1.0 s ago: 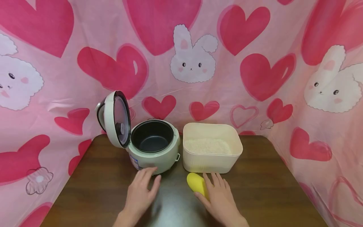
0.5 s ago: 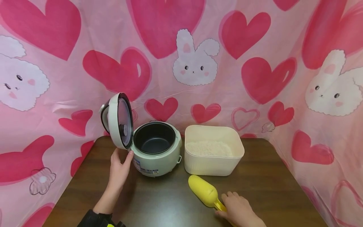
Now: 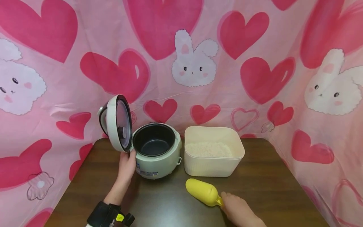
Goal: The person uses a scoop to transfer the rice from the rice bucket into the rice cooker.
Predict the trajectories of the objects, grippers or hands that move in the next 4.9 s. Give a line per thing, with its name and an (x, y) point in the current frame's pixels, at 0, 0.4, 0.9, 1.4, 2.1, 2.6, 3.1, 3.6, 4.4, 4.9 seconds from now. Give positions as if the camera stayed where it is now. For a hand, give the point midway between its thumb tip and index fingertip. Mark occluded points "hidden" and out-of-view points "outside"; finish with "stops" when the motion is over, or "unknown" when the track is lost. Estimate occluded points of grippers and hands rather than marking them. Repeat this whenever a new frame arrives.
yellow plastic scoop: (206, 194) (206, 193) (221, 138) (224, 133) (227, 142) (221, 147) (210, 148) (207, 149) (216, 141) (202, 131)
right hand: (223, 208) (222, 200) (239, 150) (236, 136) (241, 143) (233, 147) (221, 149) (217, 146) (233, 144) (219, 132)

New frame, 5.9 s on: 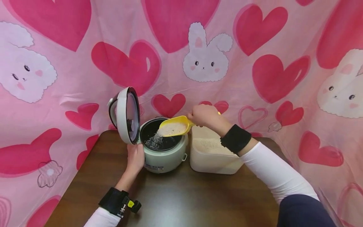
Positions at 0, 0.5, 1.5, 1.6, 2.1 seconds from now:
yellow plastic scoop: (178, 126) (179, 125) (179, 123) (180, 123) (196, 121)
right hand: (192, 121) (192, 118) (194, 118) (196, 117) (215, 120)

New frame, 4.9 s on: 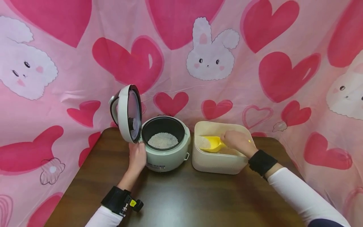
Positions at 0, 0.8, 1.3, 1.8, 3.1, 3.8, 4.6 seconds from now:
yellow plastic scoop: (213, 144) (221, 136) (222, 132) (209, 124) (184, 119) stops
right hand: (226, 145) (241, 138) (242, 136) (227, 126) (200, 110) (197, 113) (200, 115)

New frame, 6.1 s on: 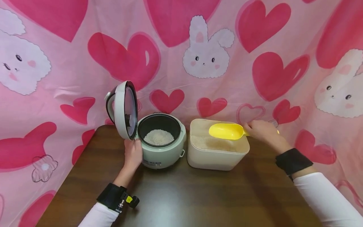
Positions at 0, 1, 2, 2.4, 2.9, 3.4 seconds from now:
yellow plastic scoop: (230, 131) (232, 139) (223, 143) (218, 143) (215, 143) (213, 143)
right hand: (249, 131) (245, 137) (233, 141) (228, 140) (223, 142) (223, 142)

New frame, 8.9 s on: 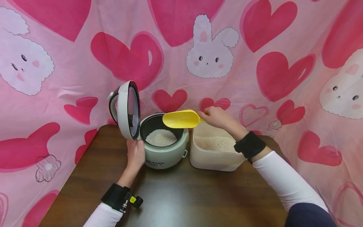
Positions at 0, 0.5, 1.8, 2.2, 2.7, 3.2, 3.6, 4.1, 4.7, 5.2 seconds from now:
yellow plastic scoop: (185, 119) (208, 121) (237, 139) (235, 141) (234, 141) (228, 142) (220, 142) (212, 140) (213, 141) (216, 137)
right hand: (202, 118) (225, 123) (250, 138) (245, 137) (244, 139) (238, 139) (229, 138) (223, 138) (227, 141) (232, 139)

